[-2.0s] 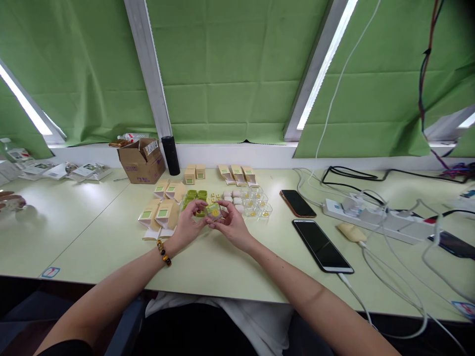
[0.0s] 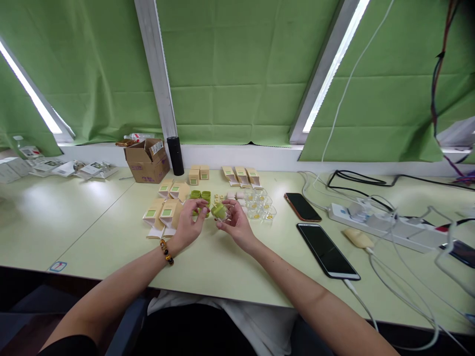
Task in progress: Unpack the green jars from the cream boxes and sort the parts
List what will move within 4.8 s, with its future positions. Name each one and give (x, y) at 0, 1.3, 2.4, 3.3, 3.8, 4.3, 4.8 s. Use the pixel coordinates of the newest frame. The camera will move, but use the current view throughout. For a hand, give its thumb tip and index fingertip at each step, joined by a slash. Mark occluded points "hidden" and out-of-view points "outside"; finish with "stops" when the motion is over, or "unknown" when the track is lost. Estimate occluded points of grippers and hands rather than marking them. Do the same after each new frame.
green plastic jar: (219, 211) (208, 213) (199, 203) (199, 203) (199, 203) (199, 203) (202, 206)
clear plastic cover: (221, 214) (214, 216) (219, 216) (271, 200) (271, 225) stops
left hand: (206, 208)/(207, 204) (207, 204)/(204, 209) (195, 196)/(194, 202) (195, 196)/(194, 202) (195, 196)/(194, 201) (196, 196)/(195, 202) (203, 201)/(199, 202)
right hand: (215, 223)/(223, 204) (212, 220)/(218, 202) (220, 224)/(225, 207) (271, 205)/(269, 207) (282, 229)/(275, 231) (284, 224)/(277, 213) (206, 216)/(212, 201)

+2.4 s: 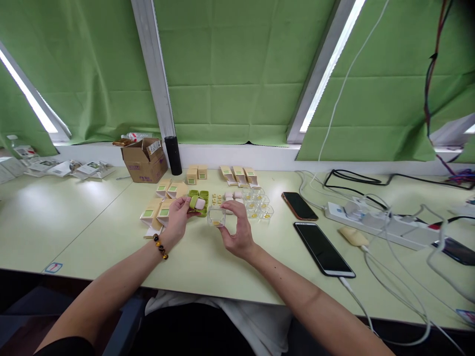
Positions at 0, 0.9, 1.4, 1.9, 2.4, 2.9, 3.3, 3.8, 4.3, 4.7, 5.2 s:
green plastic jar: (197, 203) (196, 203) (196, 202) (197, 203) (200, 206) (207, 208) (214, 205) (212, 209) stops
clear plastic cover: (217, 216) (268, 200) (268, 224) stops
pale pink rounded case: (200, 204) (200, 204) (200, 204) (201, 204) (204, 207) (210, 211) (219, 208) (211, 214) (206, 206) (205, 205) (210, 211)
left hand: (193, 196)/(192, 202) (193, 196)/(191, 202) (192, 196)/(191, 201) (194, 196)/(193, 201) (201, 201)/(197, 202) (205, 204)/(201, 204) (206, 206)/(201, 201) (208, 217)/(210, 209) (209, 211)/(207, 200) (209, 210)/(208, 199) (207, 216)/(215, 205)
right hand: (218, 224)/(222, 206) (268, 204)/(266, 206) (279, 228)/(273, 230) (281, 223)/(275, 213) (204, 216)/(210, 201) (203, 215)/(212, 205) (213, 213)/(218, 201) (216, 217)/(211, 204) (211, 214)/(221, 193) (209, 212)/(213, 200) (210, 212)/(208, 201)

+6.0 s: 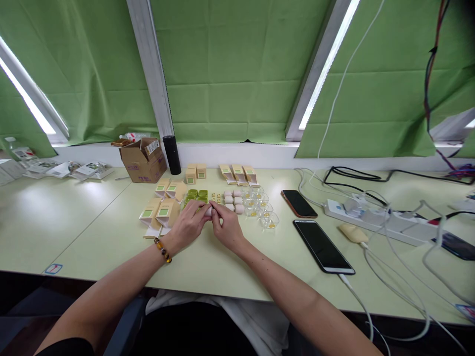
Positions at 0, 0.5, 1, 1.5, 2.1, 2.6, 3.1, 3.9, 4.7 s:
green plastic jar: hidden hidden (212, 207) (223, 198) (238, 186) (250, 182) (246, 186) (215, 208) (218, 213)
pale pink rounded case: (209, 211) (209, 209) (205, 206) (193, 195) (207, 205) (239, 214) (242, 218) hidden hidden
left hand: (208, 216)/(214, 205) (207, 214)/(213, 204) (204, 209)/(207, 203) (189, 194)/(193, 190) (210, 208)/(204, 194) (240, 220)/(240, 214) (244, 222)/(242, 214) (207, 211)/(207, 203) (210, 215)/(212, 206)
right hand: (213, 211)/(206, 201) (214, 207)/(205, 200) (208, 214)/(207, 201) (221, 201)/(223, 192) (238, 187)/(240, 178) (249, 186)/(253, 176) (246, 189)/(249, 178) (215, 217)/(217, 202) (223, 202)/(222, 215)

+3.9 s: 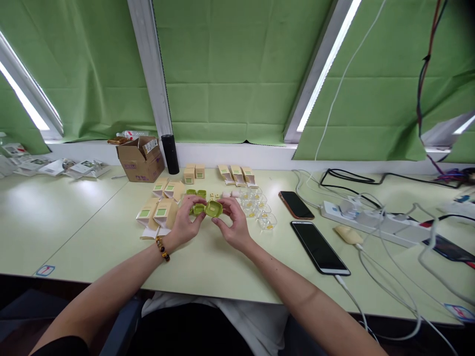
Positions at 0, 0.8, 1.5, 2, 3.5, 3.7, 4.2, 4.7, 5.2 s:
left hand: (205, 211)/(205, 203) (208, 216)/(210, 206) (206, 209)/(207, 207) (209, 211)/(208, 210) (211, 217)/(216, 203) (211, 216)/(213, 201) (210, 217)/(211, 205) stops
right hand: (213, 218)/(216, 203) (222, 202)/(221, 216) (212, 219)/(217, 199) (210, 219)/(211, 204) (215, 218)/(217, 198) (213, 217)/(217, 199) (218, 215)/(210, 211) (218, 212)/(214, 214) (217, 214)/(214, 219)

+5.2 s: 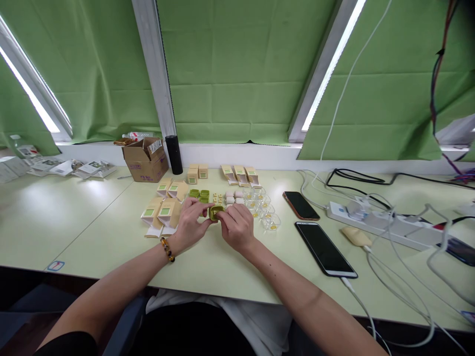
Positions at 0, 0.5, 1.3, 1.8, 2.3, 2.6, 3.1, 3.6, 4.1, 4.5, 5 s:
green plastic jar: (215, 213) (216, 212) (201, 200) (196, 198) (200, 197) (201, 200) (203, 203) (203, 204) (200, 217) (201, 222) (201, 222)
left hand: (213, 216)/(215, 206) (213, 215)/(214, 204) (204, 204)/(200, 193) (200, 198)/(195, 190) (198, 196)/(196, 194) (196, 193)/(199, 205) (195, 193)/(199, 207) (204, 203)/(199, 207) (196, 220)/(195, 226) stops
right hand: (220, 214)/(217, 218) (220, 217)/(215, 218) (224, 211)/(220, 213) (223, 210)/(221, 214) (223, 208)/(223, 214) (229, 205)/(227, 210) (217, 217)/(216, 222) (215, 223)/(212, 227) (210, 246)/(213, 249) (210, 245)/(213, 249) (213, 242)/(216, 245)

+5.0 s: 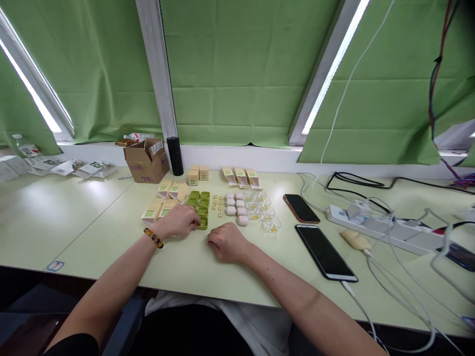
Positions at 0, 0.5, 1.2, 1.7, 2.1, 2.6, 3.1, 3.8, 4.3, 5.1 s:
cream box with green label: (204, 173) (204, 173) (204, 173) (204, 173) (204, 173) (207, 176) (215, 178) (219, 209) (220, 208) (224, 209)
left hand: (194, 224)/(197, 230) (194, 205)/(199, 207) (179, 163)/(181, 157) (199, 177)/(202, 163) (205, 179)/(204, 169) (206, 180)/(207, 172) (210, 174)/(205, 166) (209, 201)/(206, 198) (208, 203)/(203, 196) (215, 215)/(208, 196)
right hand: (213, 244)/(216, 247) (213, 243)/(215, 247) (210, 244)/(213, 246) (210, 245)/(211, 245) (210, 245)/(211, 245) (209, 245)/(210, 244) (216, 223)/(212, 218) (212, 224)/(221, 198) (217, 222)/(226, 199) (217, 219)/(226, 198)

